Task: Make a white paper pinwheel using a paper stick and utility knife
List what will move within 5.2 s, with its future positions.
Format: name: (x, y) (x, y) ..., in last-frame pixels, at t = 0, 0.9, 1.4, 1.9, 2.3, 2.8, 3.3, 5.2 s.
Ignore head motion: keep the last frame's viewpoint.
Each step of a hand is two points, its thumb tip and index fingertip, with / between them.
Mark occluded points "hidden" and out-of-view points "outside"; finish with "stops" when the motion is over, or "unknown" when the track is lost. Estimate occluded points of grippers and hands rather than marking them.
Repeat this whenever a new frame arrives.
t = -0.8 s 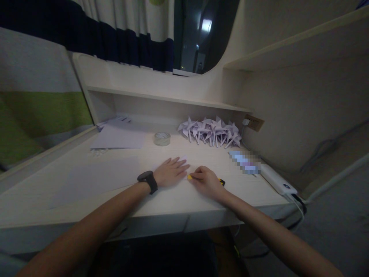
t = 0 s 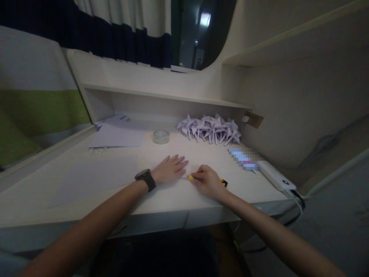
left hand: (185, 170)/(188, 163) (177, 171)/(183, 164) stops
right hand: (192, 179)/(191, 180) (189, 178)/(187, 176) (188, 179)/(186, 176) (188, 179)/(186, 176) (188, 179)/(186, 177) (188, 182)/(186, 181) (192, 187)/(191, 185) (197, 181)/(195, 179)

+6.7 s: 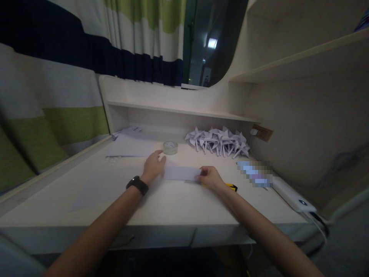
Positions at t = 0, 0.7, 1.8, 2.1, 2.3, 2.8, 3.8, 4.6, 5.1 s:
yellow and black utility knife: (221, 185) (217, 188) (210, 182) (210, 182) (209, 182) (208, 183) (208, 185) (209, 188) (209, 188)
white paper strip: (181, 173) (184, 177) (186, 178) (187, 179) (187, 179) stops
left hand: (168, 157)/(166, 153) (186, 173)/(185, 174) (185, 173)/(185, 171) (191, 177)/(197, 173) (189, 180)/(195, 175) (189, 182)/(193, 175) (188, 181)/(193, 175) stops
right hand: (196, 178)/(198, 177) (217, 192)/(213, 187) (207, 186)/(203, 181) (205, 186)/(202, 181) (201, 185)/(199, 181) (200, 185)/(198, 183) (200, 187)/(198, 183) (202, 189)/(199, 185) (202, 190)/(198, 185)

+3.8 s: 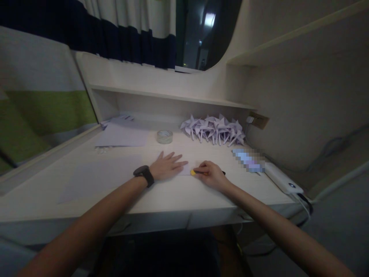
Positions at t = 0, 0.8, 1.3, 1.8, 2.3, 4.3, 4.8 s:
yellow and black utility knife: (204, 172) (204, 175) (204, 175) (204, 176) (203, 180) (220, 170) (220, 170)
white paper strip: (181, 168) (181, 169) (181, 170) (181, 169) (180, 170) (160, 152) (159, 154)
left hand: (183, 169)/(188, 163) (183, 168)/(188, 162) (182, 168)/(188, 162) (182, 168)/(187, 162) (182, 167)/(187, 162) (166, 144)/(166, 142) (165, 145)/(164, 148)
right hand: (195, 174)/(193, 171) (197, 177)/(194, 173) (198, 177)/(194, 173) (196, 178)/(193, 173) (197, 181)/(194, 176) (171, 173)/(180, 170) (191, 175)/(188, 163)

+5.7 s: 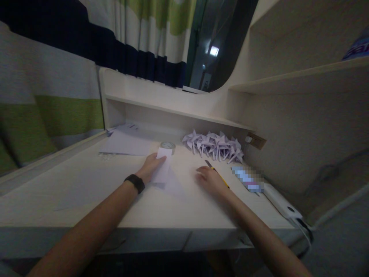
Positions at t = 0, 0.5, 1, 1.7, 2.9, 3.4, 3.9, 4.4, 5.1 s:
white paper strip: (161, 165) (160, 166) (174, 165) (178, 165) (177, 168) (177, 169) stops
white paper offcut: (172, 184) (191, 170) hidden hidden hidden hidden hidden hidden hidden
left hand: (169, 158)/(168, 158) (166, 153)/(163, 155) (174, 160)/(174, 155) (172, 163)/(171, 163) (172, 161)/(171, 162) (173, 163)/(172, 164) (174, 164)/(172, 164) (173, 164)/(172, 164) (175, 167)/(173, 165)
right hand: (198, 175)/(197, 172) (199, 180)/(193, 175) (179, 165)/(174, 167) (189, 167)/(186, 167) unknown

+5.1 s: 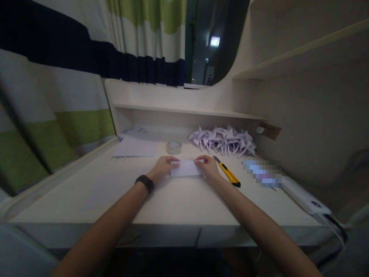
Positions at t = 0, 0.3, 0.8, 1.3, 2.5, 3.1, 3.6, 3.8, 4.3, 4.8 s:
left hand: (181, 165)/(180, 164) (180, 165)/(180, 165) (180, 162)/(180, 163) (180, 165)/(180, 163) (180, 172)/(182, 174) (180, 171)/(183, 172) (183, 172)/(186, 171) (183, 172)/(185, 170) (183, 173)/(184, 172) (182, 174)/(184, 174)
right hand: (195, 161)/(196, 161) (195, 161)/(196, 161) (196, 161)/(195, 160) (195, 165)/(193, 165) (192, 173)/(191, 175) (192, 172)/(190, 173) (190, 170)/(190, 171) (190, 169)/(190, 171) (190, 170)/(191, 172) (191, 172)/(189, 172)

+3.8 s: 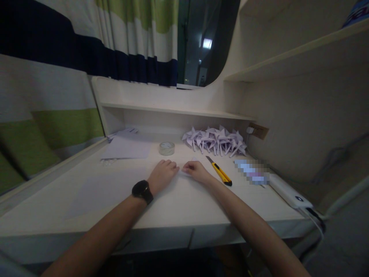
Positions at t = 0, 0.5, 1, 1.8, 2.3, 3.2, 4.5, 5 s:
white paper strip: (180, 170) (180, 171) (179, 171) (180, 173) (180, 172) (179, 172) (181, 161) (180, 164)
left hand: (176, 173)/(178, 171) (176, 174)/(177, 173) (175, 175)/(177, 175) (176, 175)/(175, 178) (173, 175)/(175, 178) (175, 175)/(175, 178) (177, 165)/(177, 165) (179, 165)/(179, 165)
right hand: (183, 170)/(183, 171) (183, 171)/(184, 173) (184, 173)/(182, 173) (186, 175)/(183, 174) (186, 173)/(182, 173) (184, 174)/(181, 175) (184, 164)/(189, 151) (183, 164)/(185, 165)

